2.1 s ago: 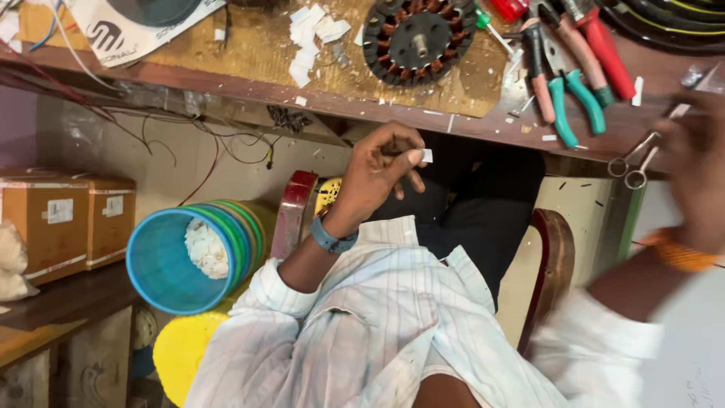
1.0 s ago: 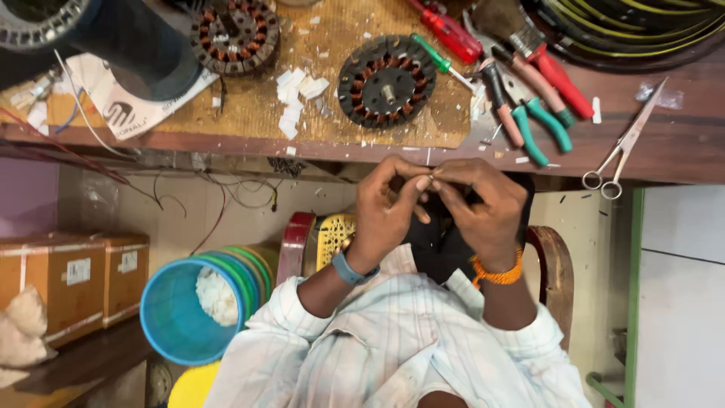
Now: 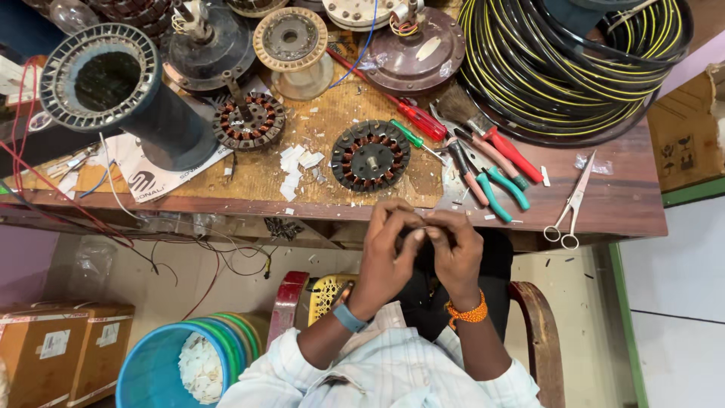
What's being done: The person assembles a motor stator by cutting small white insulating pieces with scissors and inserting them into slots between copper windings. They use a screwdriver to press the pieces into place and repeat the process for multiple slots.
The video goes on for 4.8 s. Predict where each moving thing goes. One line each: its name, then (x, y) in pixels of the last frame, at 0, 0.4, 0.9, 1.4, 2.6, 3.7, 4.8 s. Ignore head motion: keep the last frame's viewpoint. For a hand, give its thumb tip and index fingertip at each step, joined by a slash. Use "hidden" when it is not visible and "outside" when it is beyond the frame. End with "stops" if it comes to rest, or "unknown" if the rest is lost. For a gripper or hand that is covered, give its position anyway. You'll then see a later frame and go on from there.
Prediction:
black stator with copper windings and shaft: (370, 156) (370, 156) (370, 156) (370, 156) (370, 156) (385, 166) (388, 183)
small white insulating piece: hidden hidden hidden (401, 217) (436, 257) hidden (400, 189)
left hand: (417, 234)/(414, 222) (401, 233)/(399, 226) (400, 236)/(399, 233) (393, 219)/(389, 215) (425, 259)/(432, 245) (391, 173)/(377, 143) (394, 196)/(390, 165)
right hand: (426, 223)/(432, 215) (413, 228)/(417, 221) (413, 240)/(416, 231) (408, 214)/(403, 213) (442, 255)/(443, 253) (467, 204)/(474, 194) (409, 188)/(408, 182)

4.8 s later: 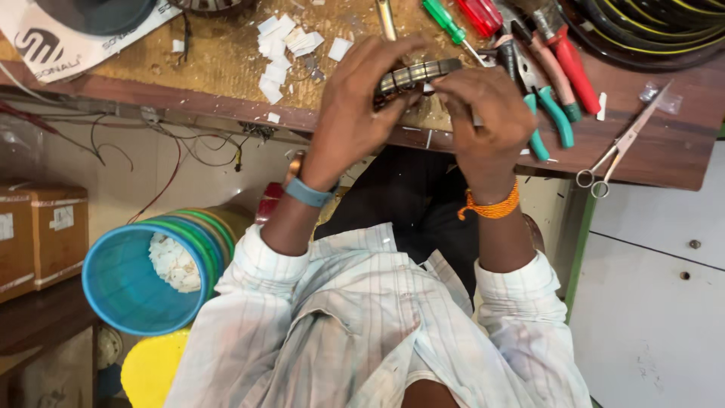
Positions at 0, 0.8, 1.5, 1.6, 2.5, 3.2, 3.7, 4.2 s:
black stator with copper windings and shaft: (417, 77) (417, 78) (419, 71) (418, 70) (403, 97) (408, 111) stops
small white insulating piece: (428, 87) (429, 84) (430, 80) (429, 80) (407, 110) (409, 126) hidden hidden
left hand: (415, 95)/(423, 47) (423, 93)/(416, 60) (421, 92)/(415, 62) (418, 92)/(414, 62) (406, 119)/(388, 70) (411, 126)/(390, 95) (411, 132)/(392, 102) (410, 131)/(394, 104)
right hand: (442, 87)/(445, 79) (448, 85)/(450, 81) (446, 91)/(436, 83) (439, 90)/(432, 80) (413, 119)/(431, 72) (410, 126)/(428, 92) (414, 135)/(429, 100) (420, 130)/(432, 106)

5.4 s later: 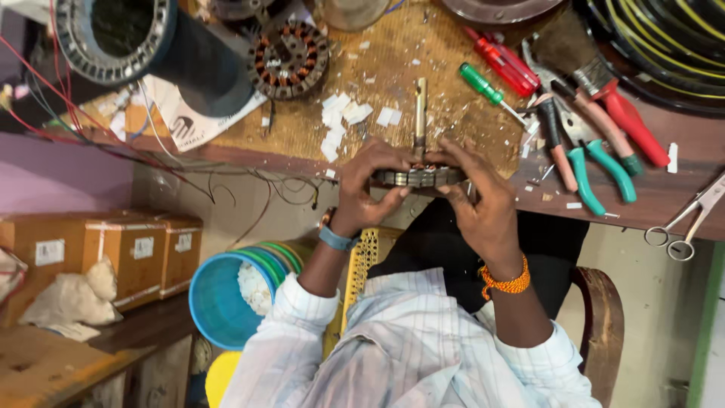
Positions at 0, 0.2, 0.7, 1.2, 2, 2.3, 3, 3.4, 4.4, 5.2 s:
black stator with copper windings and shaft: (418, 176) (418, 177) (422, 173) (417, 161) (421, 148) (421, 141) (426, 147) (432, 156) (425, 161) (437, 162)
green-handled screwdriver: (494, 96) (494, 96) (494, 96) (494, 96) (465, 93) (560, 122) (545, 190) (516, 174) (491, 160) (483, 194)
left hand: (410, 186)/(405, 163) (412, 187)/(402, 168) (417, 184)/(407, 159) (408, 174)/(400, 151) (415, 161)/(416, 126) (423, 164)/(414, 125) (428, 165)/(415, 119) (436, 176)/(434, 137) (438, 178)/(433, 138) (442, 178)/(441, 148)
right hand: (442, 182)/(446, 139) (439, 185)/(444, 142) (438, 180)/(441, 151) (510, 123)/(501, 103) (478, 102)/(477, 58) (567, 115)/(561, 103) (539, 188)/(611, 145) (491, 179)/(576, 150) (464, 167)/(479, 146) (450, 199)/(471, 188)

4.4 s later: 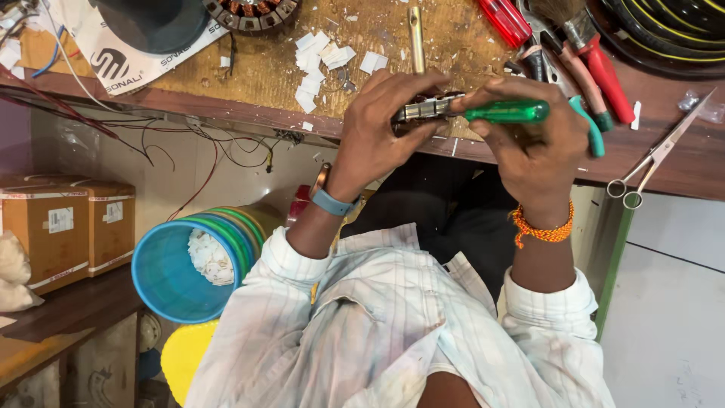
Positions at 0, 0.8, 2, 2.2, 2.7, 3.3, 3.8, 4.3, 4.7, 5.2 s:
black stator with copper windings and shaft: (428, 109) (442, 111) (442, 137) (438, 136) (432, 133) (441, 113) (436, 99) (428, 93) (424, 91) (429, 105)
green-handled screwdriver: (489, 112) (492, 155) (505, 176) (495, 176) (507, 143) (569, 110) (525, 115) (497, 101) (535, 96) (530, 99)
left hand: (440, 128)/(440, 82) (443, 129)/(447, 94) (432, 167)/(445, 129) (433, 165)/(445, 130) (438, 158)/(443, 125) (422, 124)/(433, 91) (423, 116)/(430, 78) (424, 108)/(426, 72) (420, 105)/(420, 70) (420, 121)/(425, 80)
right hand: (475, 114)/(498, 89) (464, 148)/(486, 136) (476, 175)/(504, 172) (466, 169)/(486, 168) (482, 137)/(505, 129) (576, 106)/(585, 85) (515, 111)/(538, 89) (474, 104)/(496, 82) (526, 95)/(545, 73) (508, 101)/(530, 77)

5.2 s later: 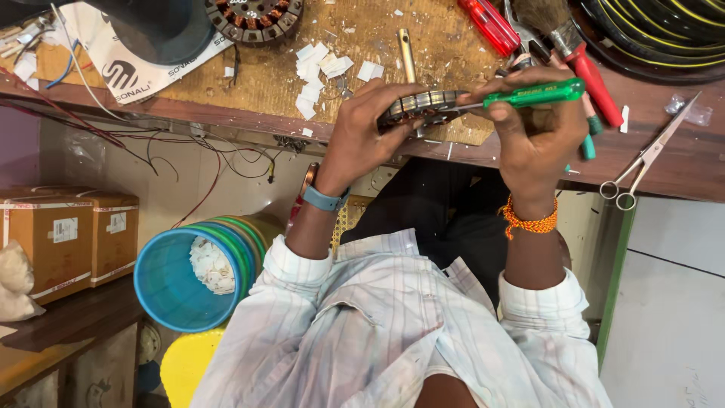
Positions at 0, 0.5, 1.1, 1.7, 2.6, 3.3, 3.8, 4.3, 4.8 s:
black stator with copper windings and shaft: (423, 109) (429, 102) (421, 105) (420, 101) (420, 80) (410, 86) stops
green-handled screwdriver: (512, 97) (477, 110) (525, 52) (421, 33) stops
silver scissors: (650, 153) (650, 153) (650, 153) (650, 153) (650, 153) (650, 153) (650, 153) (651, 165) (654, 197)
small white insulating piece: (305, 108) (305, 108) (305, 108) (305, 108) (305, 108) (313, 105) (313, 144) (371, 153) (442, 165)
left hand: (415, 125)/(419, 87) (424, 125)/(435, 72) (416, 115)/(416, 84) (415, 116)/(416, 86) (419, 91)/(409, 52) (329, 133)/(312, 103) (308, 142)/(307, 138) (359, 170)/(371, 158) (440, 166)/(446, 153)
right hand: (494, 102)/(514, 80) (460, 111)/(477, 101) (509, 53)/(515, 44) (428, 130)/(432, 113) (452, 111)/(433, 94) (645, 237)/(641, 249) (644, 227)/(647, 211) (616, 192)/(635, 189) (620, 224)/(657, 204)

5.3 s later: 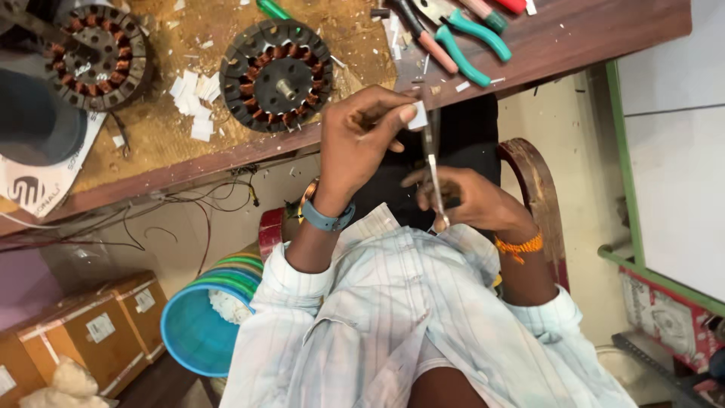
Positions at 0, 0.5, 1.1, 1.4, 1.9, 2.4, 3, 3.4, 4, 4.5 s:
silver scissors: (432, 156) (422, 149) (415, 146) (422, 153) (445, 172) (475, 170) (475, 138) (399, 164) (380, 166) (378, 168)
small white insulating piece: (417, 116) (405, 118) (396, 117) (378, 111) (386, 158) (393, 203) (379, 157) (369, 142) (354, 143) (350, 144)
left hand: (409, 109)/(412, 100) (401, 110)/(402, 106) (392, 106)/(395, 110) (372, 101)/(377, 102) (405, 184)/(398, 128) (413, 190)/(413, 168) (384, 157)/(388, 146) (368, 133)/(370, 124) (354, 128)/(352, 126) (351, 129)/(349, 128)
right hand: (434, 232)/(413, 185) (433, 228)/(404, 188) (434, 215)/(409, 191) (436, 206)/(417, 186) (416, 160)/(431, 136) (428, 180)/(436, 161) (398, 155)/(422, 135) (410, 233)/(386, 191) (413, 232)/(382, 209) (410, 232)/(389, 214)

